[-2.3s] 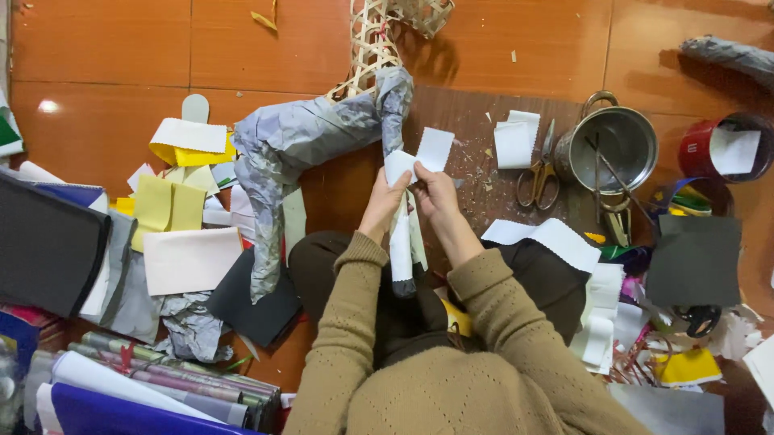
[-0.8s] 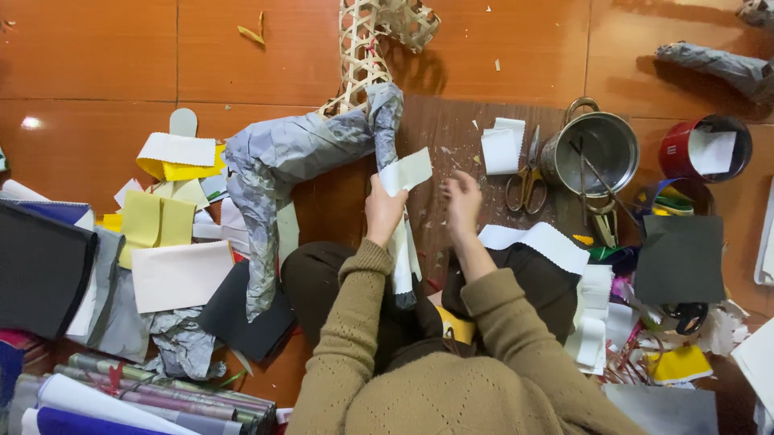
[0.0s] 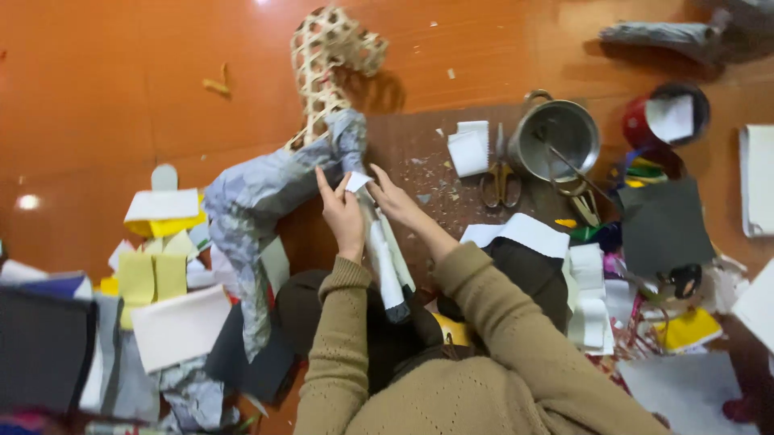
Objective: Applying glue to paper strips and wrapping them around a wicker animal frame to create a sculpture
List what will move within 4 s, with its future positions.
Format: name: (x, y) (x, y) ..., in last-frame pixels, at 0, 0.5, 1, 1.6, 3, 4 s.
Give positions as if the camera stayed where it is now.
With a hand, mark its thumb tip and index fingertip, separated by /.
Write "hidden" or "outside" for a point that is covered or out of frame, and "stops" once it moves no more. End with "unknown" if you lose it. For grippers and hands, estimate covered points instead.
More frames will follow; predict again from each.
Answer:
wicker horse frame covered in grey paper: (296, 169) (300, 185) (305, 187) (285, 191) (299, 200) (287, 189)
white paper strip: (358, 184) (369, 179) (354, 184) (338, 187) (364, 197) (359, 186)
thin glue stick: (549, 155) (556, 163) (522, 187) (377, 208) (548, 169) (554, 165)
left hand: (350, 196)/(316, 166) (377, 194)/(363, 172) (354, 186)/(346, 166) (344, 198)/(329, 171) (362, 210)/(331, 171) (365, 191)/(346, 184)
right hand: (366, 182)/(371, 165) (550, 180)/(550, 177) (531, 210)/(529, 193) (409, 234)/(396, 220) (523, 200)/(515, 192) (371, 189)/(375, 194)

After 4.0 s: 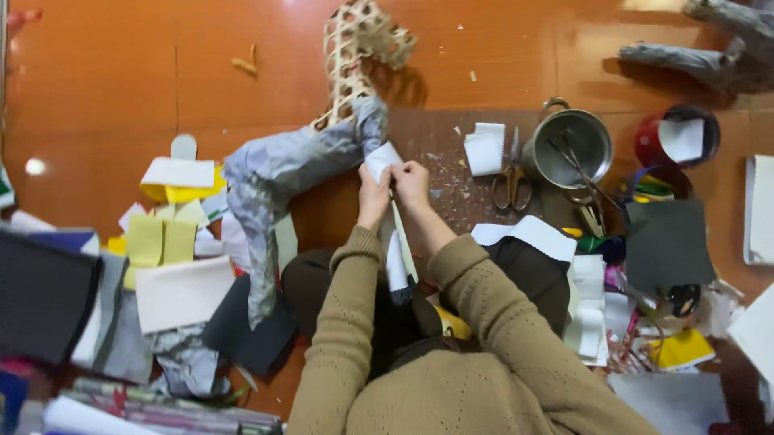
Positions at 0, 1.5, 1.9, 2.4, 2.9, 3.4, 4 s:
wicker horse frame covered in grey paper: (312, 155) (301, 155) (331, 154) (418, 92) (439, 90) (434, 90) (421, 111)
white paper strip: (382, 161) (373, 184) (404, 167) (529, 124) (545, 98) (540, 98) (521, 117)
black paper square: (669, 243) (669, 243) (669, 243) (669, 243) (669, 243) (677, 238) (693, 266)
left hand: (389, 165)/(369, 158) (413, 237)/(400, 226) (254, 314)/(239, 311) (289, 209)/(298, 201) (360, 216)/(367, 203) (370, 217)/(384, 212) (363, 234)/(385, 219)
right hand: (393, 166)/(396, 171) (365, 135)/(367, 160) (422, 221)/(408, 227) (476, 193)/(465, 174) (615, 257)/(627, 254) (642, 269)/(640, 270) (641, 249)/(644, 259)

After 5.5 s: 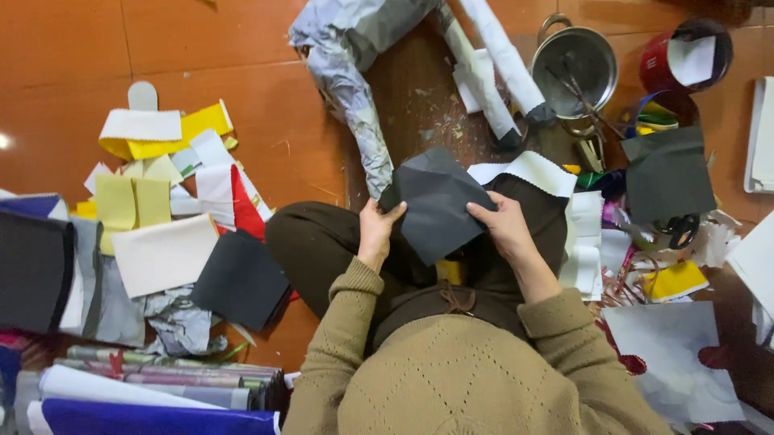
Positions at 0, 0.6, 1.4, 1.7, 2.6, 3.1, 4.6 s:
wicker horse frame covered in grey paper: (381, 24) (381, 24) (381, 24) (381, 24) (409, 10) (404, 19) (368, 36)
black paper square: (435, 203) (411, 202) (380, 192) (372, 184) (376, 171) (390, 184) (396, 185)
left hand: (406, 206)/(391, 190) (382, 204)/(381, 194) (344, 183)/(360, 176) (347, 178)/(369, 172) (391, 175)/(390, 185) (378, 175)/(383, 167) (389, 164)/(372, 151)
right hand: (466, 208)/(471, 197) (396, 246)/(392, 227) (411, 177)/(412, 147) (400, 222)/(382, 198) (369, 138)/(387, 106) (375, 152)/(386, 118) (400, 201)/(405, 207)

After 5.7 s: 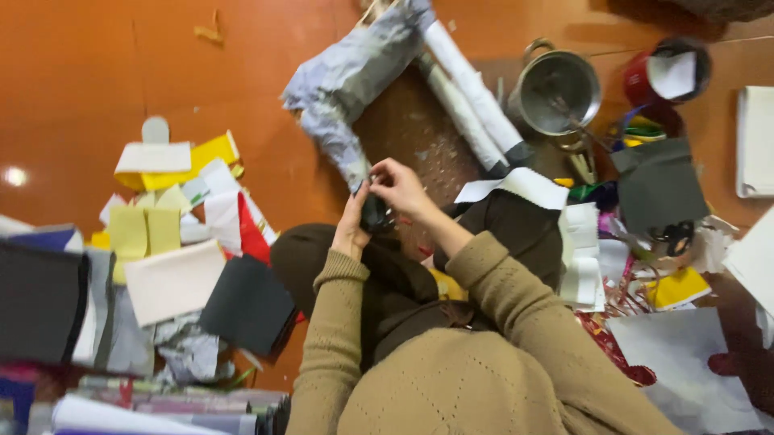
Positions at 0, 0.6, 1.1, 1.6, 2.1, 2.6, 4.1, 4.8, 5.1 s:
wicker horse frame covered in grey paper: (360, 66) (367, 70) (366, 73) (371, 70) (366, 76) (370, 69) (361, 72) (357, 79) (355, 85)
long white zigzag-edged paper strip: (522, 185) (522, 185) (529, 192) (534, 239) (541, 246) (540, 242) (547, 158) (481, 227) (474, 217)
black paper square: (376, 210) (371, 216) (367, 216) (369, 215) (362, 217) (362, 215) (369, 214) (370, 220) hidden
left hand: (370, 178)/(374, 181) (369, 186)/(372, 195) (364, 182)/(373, 183) (367, 182)/(375, 183) (359, 185)/(367, 184) (360, 183)/(369, 181) (355, 182)/(361, 191) (348, 181)/(364, 191) (332, 182)/(352, 182)
right hand: (371, 192)/(370, 172) (376, 231)/(376, 180) (476, 194)/(482, 194) (466, 250)/(489, 222) (494, 240)/(494, 238) (488, 228)/(500, 232) (560, 110)/(529, 76) (383, 194)/(363, 174) (366, 218)/(346, 197)

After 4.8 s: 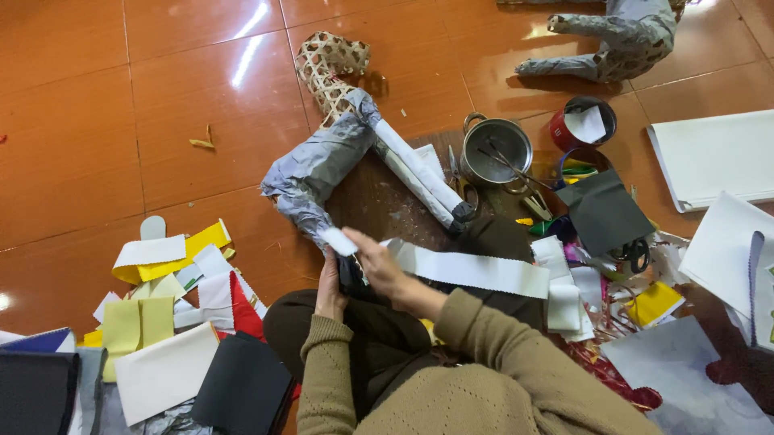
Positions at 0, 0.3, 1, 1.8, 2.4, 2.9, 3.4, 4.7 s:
long white zigzag-edged paper strip: (453, 268) (447, 260) (416, 256) (418, 249) (424, 247) (423, 252) (491, 256) (391, 220)
left hand: (327, 241)/(342, 250) (312, 244)/(331, 243) (319, 273)/(319, 273) (323, 270)/(327, 275) (330, 255)/(325, 255) (359, 262)/(339, 256) (361, 264)/(343, 253) (358, 249)/(326, 234)
right hand: (359, 247)/(339, 230) (346, 271)/(326, 253) (352, 285)/(343, 281) (352, 254)/(358, 268) (354, 251)/(360, 265) (362, 266)/(359, 271) (332, 260)/(340, 260) (356, 228)/(362, 247)

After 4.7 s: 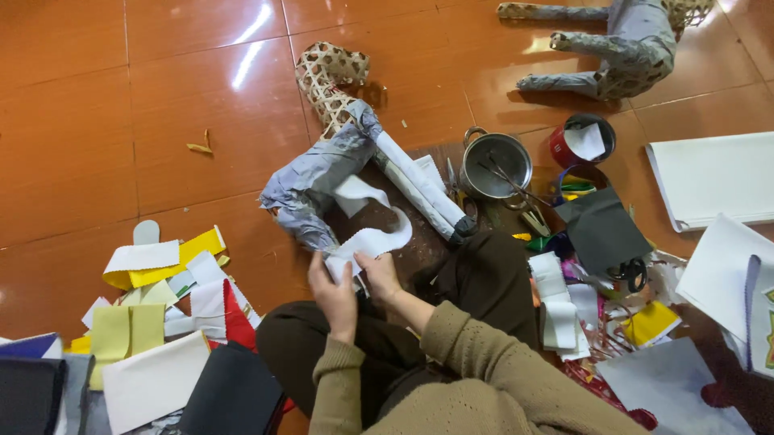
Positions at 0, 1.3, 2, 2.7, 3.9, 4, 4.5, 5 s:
wicker horse frame covered in grey paper: (327, 166) (312, 170) (305, 173) (310, 178) (302, 174) (303, 170) (310, 173) (312, 173)
long white zigzag-edged paper strip: (387, 236) (339, 276) (303, 211) (355, 249) (262, 223) (308, 202) (337, 229) (330, 239)
left hand: (353, 266)/(321, 250) (354, 271)/(322, 263) (349, 219)/(343, 205) (352, 266)/(324, 260) (296, 219)/(259, 222) (339, 216)/(301, 191) (338, 246)/(322, 244) (339, 246)/(310, 251)
right hand: (351, 244)/(357, 262) (319, 268)/(322, 263) (328, 284)/(327, 256) (365, 238)/(372, 243) (312, 270)/(307, 245) (314, 261)/(320, 245) (329, 235)/(336, 235) (345, 237)/(352, 258)

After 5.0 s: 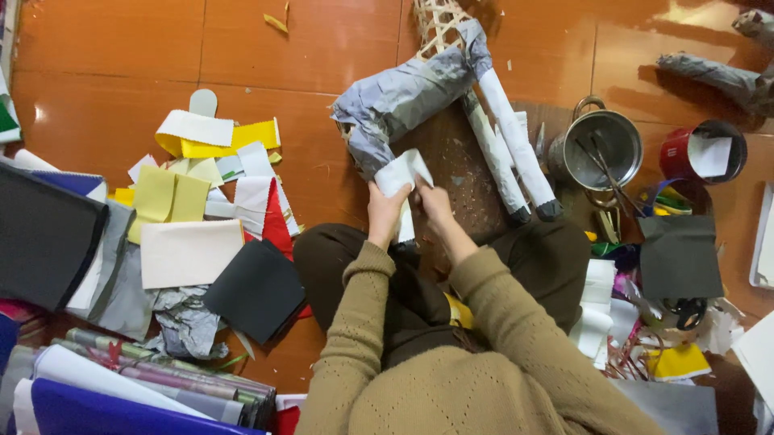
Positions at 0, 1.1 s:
long white zigzag-edged paper strip: (403, 173) (351, 158)
left hand: (412, 184)/(377, 178) (384, 156)/(345, 147)
right hand: (417, 176)/(416, 200) (376, 162)/(375, 169)

